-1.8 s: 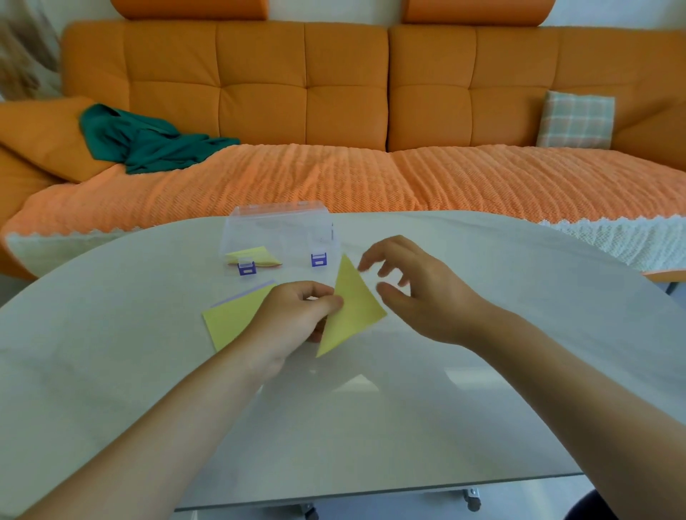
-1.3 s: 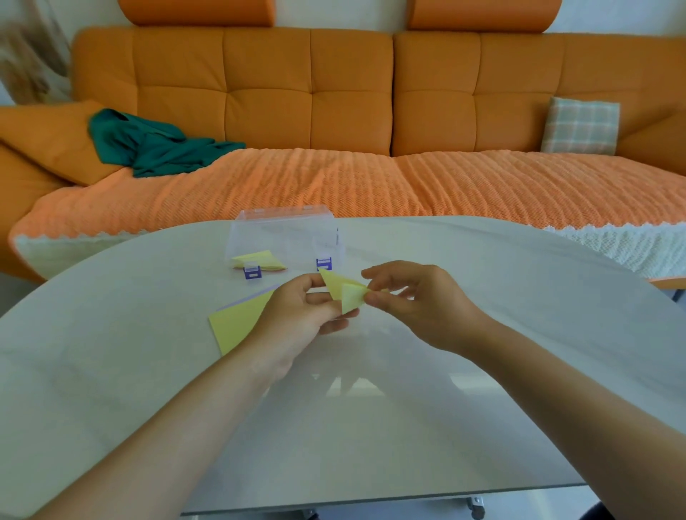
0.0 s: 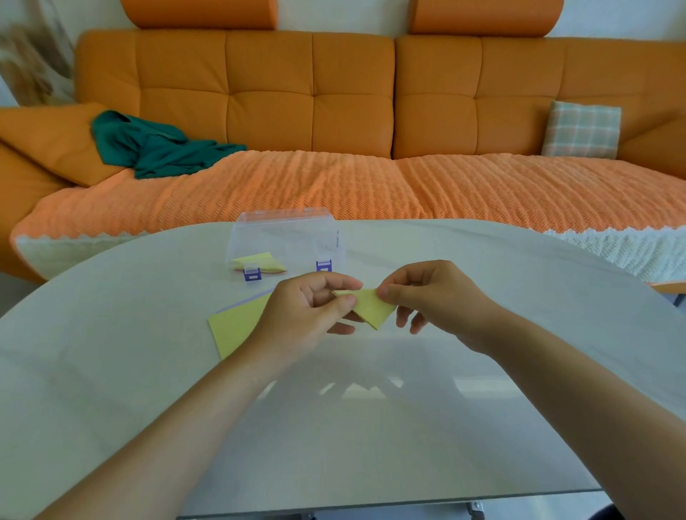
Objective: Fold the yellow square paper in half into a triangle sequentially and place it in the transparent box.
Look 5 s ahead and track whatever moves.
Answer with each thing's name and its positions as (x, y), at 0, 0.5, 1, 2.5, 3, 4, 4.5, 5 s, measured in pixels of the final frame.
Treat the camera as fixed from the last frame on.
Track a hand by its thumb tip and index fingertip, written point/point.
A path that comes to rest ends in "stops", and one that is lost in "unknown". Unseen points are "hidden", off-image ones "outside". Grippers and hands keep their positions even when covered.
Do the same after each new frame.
yellow square paper: (371, 307) (378, 314) (376, 331) (379, 339) (378, 341) (379, 337) (371, 341) (361, 332)
left hand: (350, 299)/(361, 287) (351, 315)/(360, 295) (355, 321)/(358, 322) (361, 363)/(389, 350) (374, 364)/(392, 343) (391, 374)/(397, 347) (377, 365)/(371, 357) (343, 322)/(349, 332)
right hand: (380, 290)/(379, 300) (383, 296)/(385, 307) (378, 312)/(383, 321) (385, 325)/(381, 318) (381, 338)/(383, 316) (386, 321)/(381, 320) (411, 300)/(394, 306) (370, 325)/(370, 324)

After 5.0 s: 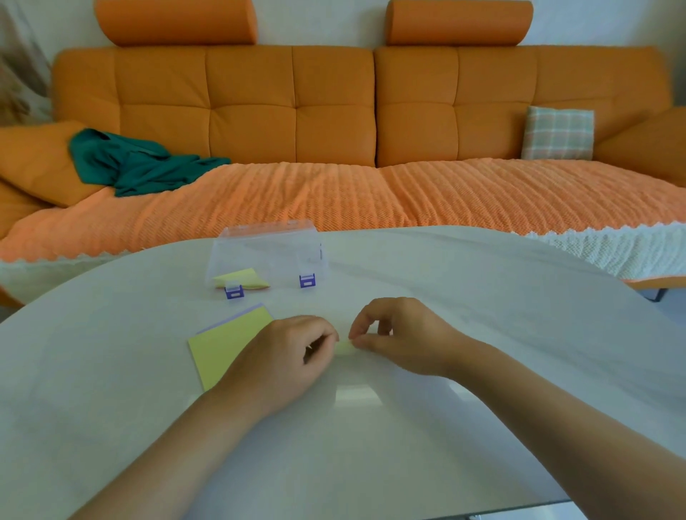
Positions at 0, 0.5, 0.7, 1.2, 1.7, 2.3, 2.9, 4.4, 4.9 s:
yellow square paper: (344, 347) (339, 350) (339, 351) (317, 331) (325, 352) (329, 315) (354, 314) (242, 267) (243, 271)
left hand: (325, 338)/(332, 348) (326, 327)/(332, 333) (327, 326)/(334, 329) (298, 314)/(300, 321) (319, 325)/(327, 331) (309, 302)/(320, 306) (314, 323)/(322, 330) (213, 301)/(204, 271) (212, 298)/(204, 269)
right hand: (354, 339)/(353, 339) (354, 326)/(353, 334) (341, 326)/(342, 335) (367, 312)/(364, 320) (335, 329)/(337, 338) (347, 303)/(350, 315) (350, 286)/(349, 295) (246, 262)/(252, 260) (249, 262)/(259, 267)

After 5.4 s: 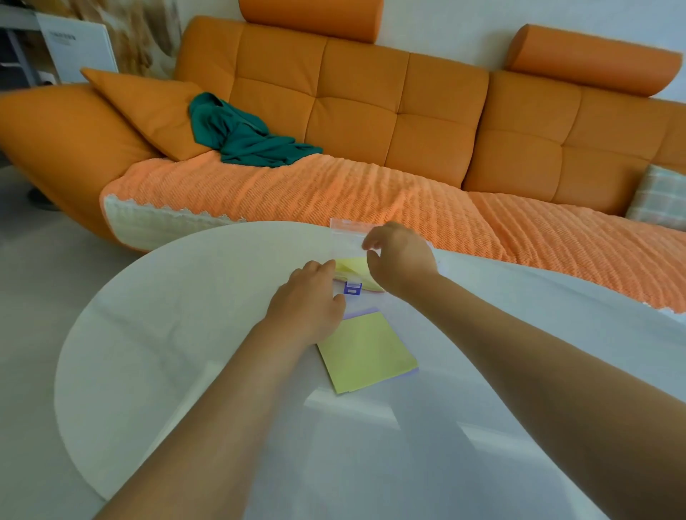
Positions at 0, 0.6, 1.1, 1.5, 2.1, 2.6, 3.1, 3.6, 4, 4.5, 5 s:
yellow square paper: (366, 352) (366, 352) (364, 349) (364, 347) (438, 317) (520, 343) (551, 364) (538, 364) (531, 368) (536, 372) (544, 380)
left hand: (337, 289)/(331, 258) (333, 285)/(328, 256) (365, 372)/(340, 314) (343, 327)/(342, 318) (381, 294)/(389, 295) (439, 334)/(454, 325) (480, 346)/(489, 345) (476, 341)/(485, 322) (474, 344)/(482, 321) (477, 344)/(490, 322) (481, 346)/(491, 326)
right hand: (374, 250)/(364, 244) (370, 265)/(353, 272) (364, 348)/(370, 311) (364, 335)/(373, 297) (470, 345)/(459, 267) (484, 350)/(489, 351) (498, 346)/(505, 338) (493, 342)/(492, 343) (498, 342)/(485, 362) (504, 340)/(475, 332) (498, 340)/(494, 348)

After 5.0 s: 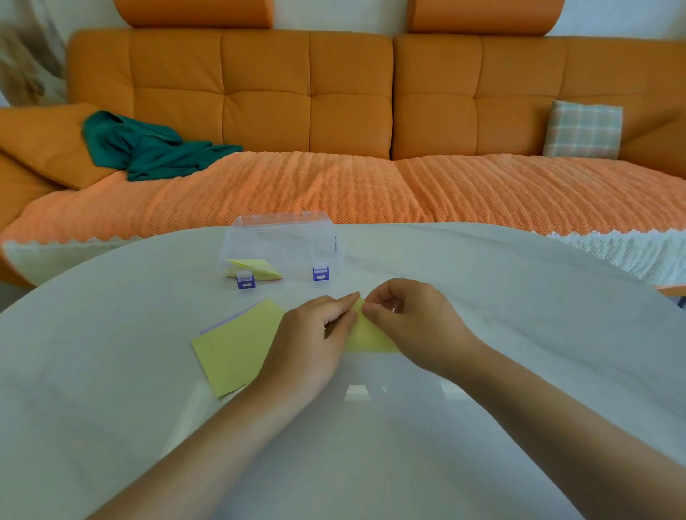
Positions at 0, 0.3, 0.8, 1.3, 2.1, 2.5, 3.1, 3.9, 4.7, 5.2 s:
yellow square paper: (366, 331) (372, 353) (371, 359) (373, 361) (372, 360) (370, 364) (363, 369) (362, 360) (365, 357) (360, 336)
left hand: (351, 310)/(360, 289) (354, 325)/(363, 306) (362, 358)/(379, 350) (360, 368)/(382, 349) (379, 418)/(379, 384) (368, 410)/(372, 385) (309, 411)/(298, 418) (377, 411)/(376, 369) (360, 363)/(361, 344) (347, 344)/(357, 336)
right hand: (366, 301)/(363, 309) (370, 322)/(373, 335) (377, 332)/(380, 346) (388, 342)/(357, 344) (393, 383)/(371, 360) (405, 401)/(379, 374) (398, 396)/(376, 373) (405, 376)/(396, 376) (368, 378)/(364, 339) (379, 334)/(370, 337)

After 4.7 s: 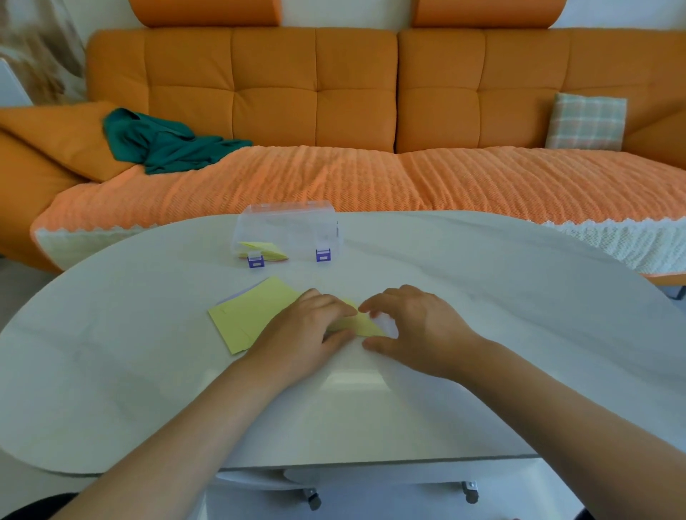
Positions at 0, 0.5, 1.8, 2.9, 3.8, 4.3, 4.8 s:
yellow square paper: (359, 323) (355, 305) (338, 310) (348, 324) (337, 268) (342, 279) (351, 281)
left hand: (355, 327)/(356, 312) (344, 312)/(353, 306) (332, 292)/(332, 300) (330, 287)/(342, 288) (343, 280)/(341, 277) (340, 272)/(346, 270) (342, 273)/(343, 262)
right hand: (361, 339)/(358, 307) (371, 302)/(364, 307) (368, 286)/(364, 281) (361, 291)/(356, 292) (351, 276)/(353, 278) (352, 278)/(357, 282) (360, 275)/(358, 283)

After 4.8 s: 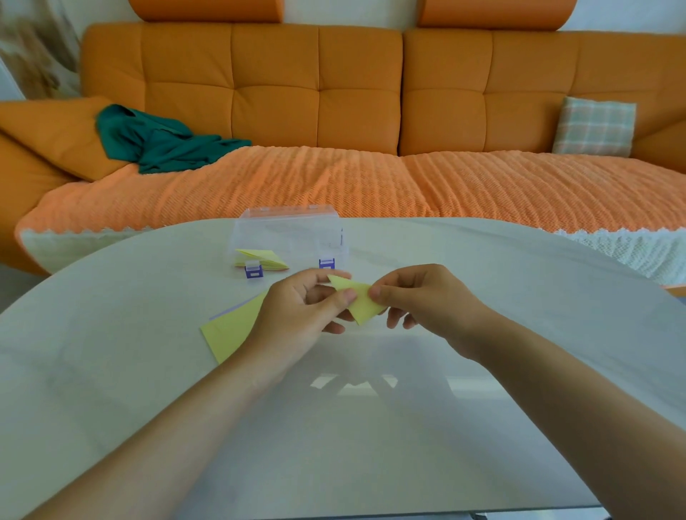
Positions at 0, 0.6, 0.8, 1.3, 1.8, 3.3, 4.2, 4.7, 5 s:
yellow square paper: (360, 299) (371, 334) (368, 346) (378, 351) (383, 345) (377, 328) (378, 349) (379, 359) (383, 350)
left hand: (350, 290)/(351, 277) (349, 322)/(354, 323) (346, 335)/(352, 339) (343, 347)/(371, 352) (366, 365)/(392, 348) (359, 314)/(359, 282) (356, 332)/(366, 331) (346, 349)/(370, 355) (359, 354)/(383, 351)
right hand: (370, 293)/(368, 302) (375, 319)/(379, 328) (373, 330)/(379, 337) (366, 334)/(370, 326) (377, 342)/(378, 322) (365, 314)/(367, 324) (371, 332)/(382, 339) (365, 344)/(380, 334) (382, 344)/(381, 332)

